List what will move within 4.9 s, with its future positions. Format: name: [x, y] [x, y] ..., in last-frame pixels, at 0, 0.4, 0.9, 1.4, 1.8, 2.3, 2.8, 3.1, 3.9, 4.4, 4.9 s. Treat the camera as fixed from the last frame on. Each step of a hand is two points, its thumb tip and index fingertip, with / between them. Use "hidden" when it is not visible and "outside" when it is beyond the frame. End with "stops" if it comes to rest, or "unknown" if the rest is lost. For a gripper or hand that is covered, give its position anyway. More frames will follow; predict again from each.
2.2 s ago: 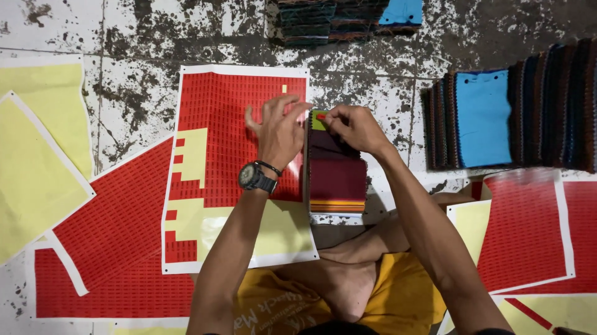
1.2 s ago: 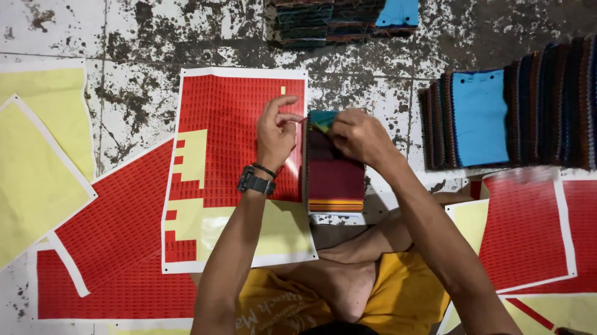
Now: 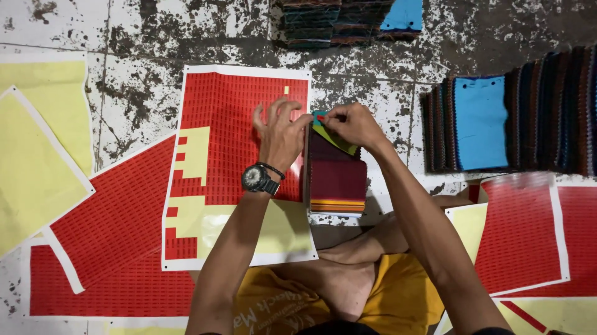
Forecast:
left hand: [299, 126]/[310, 119] [305, 123]/[315, 119] [304, 119]/[312, 113] [305, 119]/[316, 93] [304, 119]/[316, 97] [309, 123]/[322, 100] [300, 126]/[312, 112] [304, 122]/[316, 117] [292, 118]/[301, 103] [304, 104]/[310, 94] [314, 101]/[314, 94]
right hand: [330, 125]/[323, 125] [329, 125]/[329, 124] [334, 111]/[335, 115] [332, 130]/[329, 129] [327, 131]/[324, 131] [326, 126]/[323, 126] [330, 121]/[325, 124] [325, 121]/[325, 122] [334, 116]/[334, 113] [326, 144]/[325, 133] [324, 138]/[322, 136]

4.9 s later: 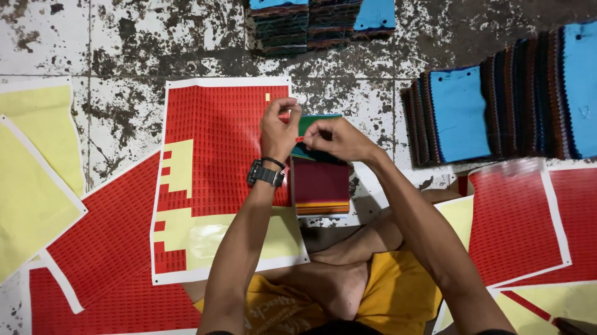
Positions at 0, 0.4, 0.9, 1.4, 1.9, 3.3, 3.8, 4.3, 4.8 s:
small red sticker: [299, 139] [302, 126] [303, 123] hidden hidden hidden hidden hidden hidden
left hand: [296, 110]/[295, 103] [282, 130]/[288, 126] [288, 129]/[300, 124] [288, 131]/[301, 120] [286, 142]/[298, 119] [296, 140]/[302, 134] [296, 145]/[299, 131] [296, 152]/[301, 138] [287, 152]/[292, 134]
right hand: [308, 145]/[306, 143] [310, 129]/[307, 131] [317, 125]/[316, 110] [317, 134]/[318, 130] [317, 132]/[308, 112] [332, 143]/[332, 130] [331, 148]/[334, 135] [331, 150]/[329, 137] [339, 139]/[341, 121]

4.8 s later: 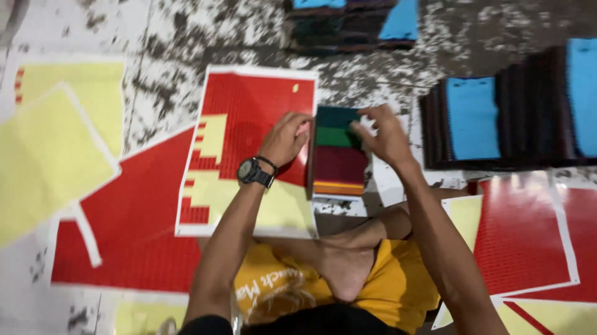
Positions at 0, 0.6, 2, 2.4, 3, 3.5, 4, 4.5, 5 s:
partly peeled red sticker sheet: [252, 149] [246, 164] [252, 177] [254, 176] [249, 182] stops
left hand: [306, 135]/[312, 120] [261, 214]/[244, 192] [225, 206]/[209, 188] [222, 204]/[202, 190] [255, 231]/[250, 218] [248, 222]/[245, 217] [256, 220]/[254, 218] [252, 224]/[245, 214] [253, 222]/[234, 207]
right hand: [356, 128]/[360, 111] [273, 242]/[271, 212] [263, 216]/[264, 199] [263, 215]/[264, 200] [264, 225]/[262, 212] [257, 217]/[256, 203] [267, 229]/[258, 207] [260, 218]/[258, 207] [260, 214]/[262, 206]

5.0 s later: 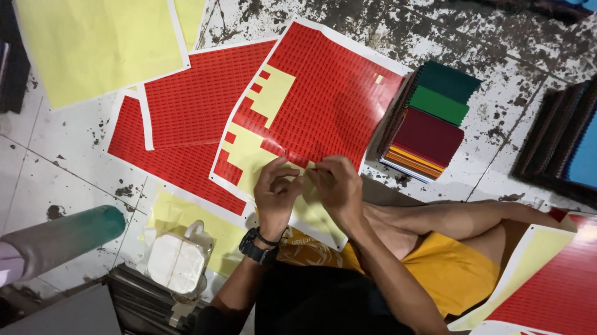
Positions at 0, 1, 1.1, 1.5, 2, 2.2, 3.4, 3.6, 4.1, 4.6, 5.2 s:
left hand: [300, 179]/[285, 156] [290, 178]/[271, 159] [290, 179]/[270, 158] [289, 179]/[270, 157] [292, 176]/[267, 152] [289, 179]/[268, 155] [293, 175]/[262, 153] [289, 173]/[260, 150] [274, 166]/[250, 153] [240, 170]/[236, 150] [240, 174]/[237, 152]
right hand: [310, 172]/[315, 164] [297, 169]/[302, 163] [297, 173]/[304, 156] [298, 170]/[300, 162] [301, 179]/[298, 159] [296, 168]/[302, 157] [293, 176]/[294, 170] [297, 171]/[295, 162] [284, 161]/[287, 160] [266, 196]/[272, 176] [284, 159]/[288, 156]

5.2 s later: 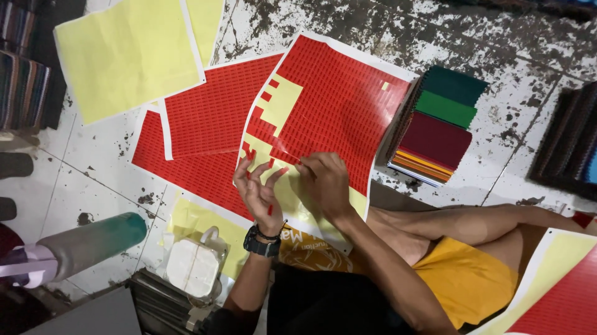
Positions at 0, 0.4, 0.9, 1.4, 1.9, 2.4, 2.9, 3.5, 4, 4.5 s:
partly peeled red sticker sheet: [316, 140] [331, 132] stops
small red sticker: [285, 169] [289, 169] [351, 158] [322, 142] [310, 155] [366, 160] [386, 163] [438, 129] [486, 98] [479, 89]
small red sticker: [271, 210] [271, 205] [311, 190] [286, 180] [278, 188] [322, 183] [351, 180] hidden hidden hidden
left hand: [252, 179]/[249, 158] [249, 176]/[254, 158] [305, 146]/[321, 130] [276, 136]/[289, 118] [270, 150]/[282, 134] [329, 142]/[344, 132] [363, 138]/[372, 132] [374, 139]/[382, 131] [474, 76]/[477, 98] [470, 63]/[471, 88]
right hand: [295, 165]/[298, 162] [274, 218]/[277, 211] [354, 171]/[356, 163] [334, 203]/[333, 195] [337, 210]/[333, 202] [375, 208]/[378, 201] [368, 207]/[369, 196] [361, 195]/[388, 168] [499, 106]/[500, 100] [492, 99]/[489, 96]

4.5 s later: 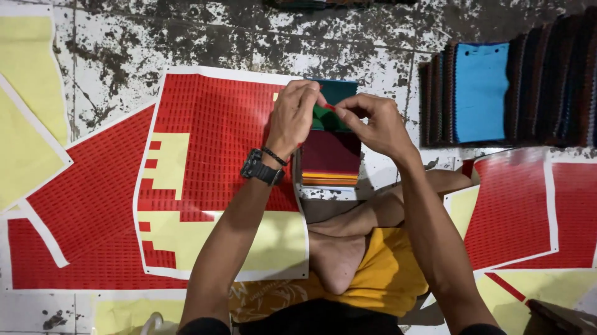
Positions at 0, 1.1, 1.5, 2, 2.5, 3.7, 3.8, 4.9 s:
small red sticker: [329, 107] [319, 89] [316, 89] hidden hidden hidden hidden hidden
left hand: [313, 90]/[324, 107] [292, 102]/[301, 97] [292, 96]/[299, 95] [303, 96]/[311, 92] [285, 96]/[295, 73] [299, 95]/[310, 89] [302, 93]/[308, 88] [295, 102]/[309, 65]
right hand: [341, 113]/[339, 111] [328, 96]/[328, 98] [324, 94]/[323, 97] [332, 95]/[327, 75] [333, 83]/[335, 90] [321, 90]/[321, 89] [330, 86]/[331, 74] [324, 101]/[320, 100]

